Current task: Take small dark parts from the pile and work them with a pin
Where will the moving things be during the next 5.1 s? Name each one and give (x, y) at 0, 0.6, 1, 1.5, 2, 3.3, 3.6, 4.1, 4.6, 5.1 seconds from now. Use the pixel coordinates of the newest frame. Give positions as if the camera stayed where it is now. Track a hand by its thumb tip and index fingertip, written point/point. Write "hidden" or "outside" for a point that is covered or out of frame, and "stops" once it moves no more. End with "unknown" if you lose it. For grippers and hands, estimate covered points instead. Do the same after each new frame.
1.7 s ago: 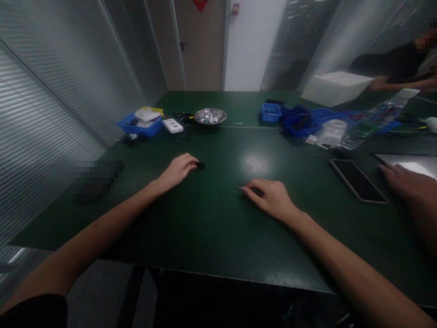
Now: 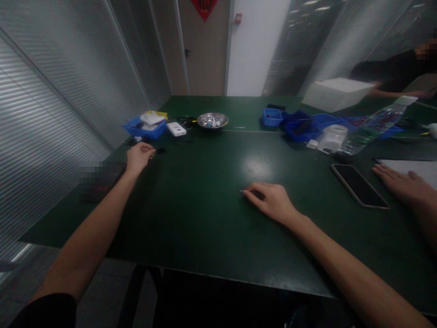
small dark part: (160, 150) (161, 151) (162, 150) (162, 150) (162, 151) (193, 162) (233, 195) stops
left hand: (155, 151)/(153, 149) (158, 151)/(156, 148) (162, 150)/(160, 148) (161, 149)/(160, 147) (163, 151)/(165, 152) (193, 164)/(195, 162) (235, 202)/(243, 189) (236, 201)/(237, 199) stops

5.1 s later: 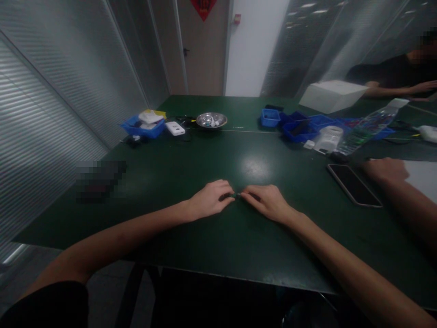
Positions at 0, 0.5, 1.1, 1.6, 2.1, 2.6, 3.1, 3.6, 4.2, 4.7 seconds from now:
small dark part: (228, 195) (227, 194) (231, 197) (228, 195) (226, 193) (226, 193) (226, 194) (225, 193) (225, 194) (181, 157)
left hand: (235, 200)/(235, 199) (233, 200)/(233, 198) (232, 200)/(236, 200) (231, 201)/(240, 198) (232, 200)/(234, 195) (232, 198)/(233, 195) (232, 199)/(234, 198) (228, 197)/(233, 194) (230, 198)/(233, 196) (180, 161)/(185, 158)

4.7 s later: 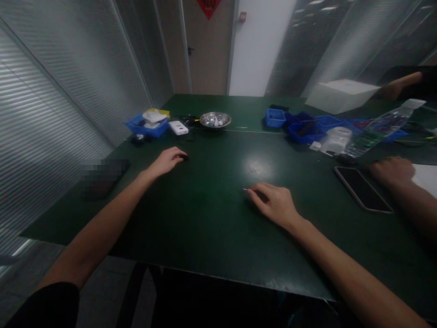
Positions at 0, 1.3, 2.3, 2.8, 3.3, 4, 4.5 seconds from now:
small dark part: (184, 157) (162, 151) (161, 151) (161, 149) (162, 151) stops
left hand: (183, 160)/(188, 158) (162, 152)/(162, 148) (159, 151)/(162, 148) (161, 150)/(164, 147) (163, 151)/(162, 148) (160, 153)/(163, 150) (159, 153)/(163, 153)

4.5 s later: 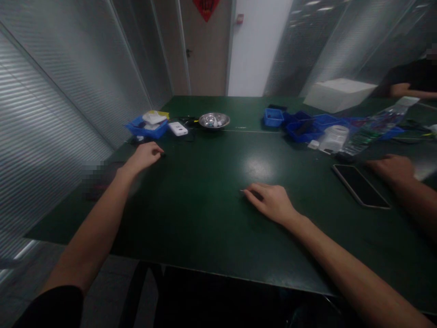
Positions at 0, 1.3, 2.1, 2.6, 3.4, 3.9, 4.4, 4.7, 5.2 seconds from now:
small dark part: (162, 154) (228, 193) (220, 197) (164, 153) stops
left hand: (160, 154)/(164, 154) (234, 200)/(233, 196) (216, 194)/(225, 198) (162, 157)/(164, 152) (148, 151)/(156, 147) (158, 156)/(155, 155) (161, 150)/(158, 149) (160, 148)/(157, 148) (163, 151)/(164, 149)

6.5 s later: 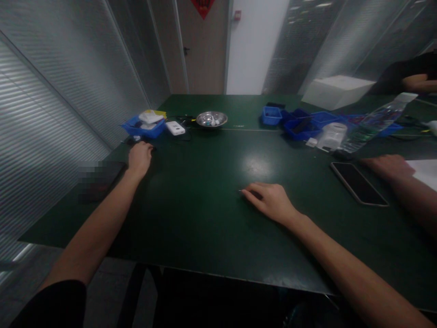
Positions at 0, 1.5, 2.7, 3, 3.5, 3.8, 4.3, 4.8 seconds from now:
small dark part: (152, 149) (151, 148) (227, 195) (229, 195) (227, 195) (226, 195) (212, 199) (159, 151)
thin metal pin: (240, 190) (241, 190) (238, 196) (239, 193) (238, 198) (233, 196) (240, 189) (239, 190)
left hand: (152, 149)/(155, 148) (153, 150)/(152, 145) (232, 200)/(234, 197) (232, 200)/(236, 198) (230, 201)/(233, 198) (231, 201)/(235, 197) (209, 201)/(217, 201) (159, 155)/(161, 151)
right hand: (246, 192)/(245, 194) (246, 193)/(246, 195) (243, 198)/(245, 199) (242, 196)/(243, 198) (243, 199)/(243, 202) (237, 198)/(237, 201) (245, 192)/(243, 195) (245, 192)/(243, 194)

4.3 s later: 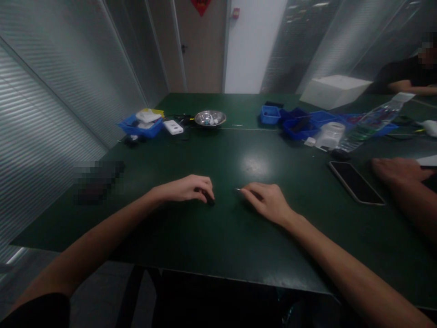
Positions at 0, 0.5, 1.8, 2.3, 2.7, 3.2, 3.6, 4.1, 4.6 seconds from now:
small dark part: (211, 200) (157, 150) (147, 149) stops
left hand: (208, 201)/(216, 202) (157, 154)/(159, 151) (148, 146)/(148, 146) unknown

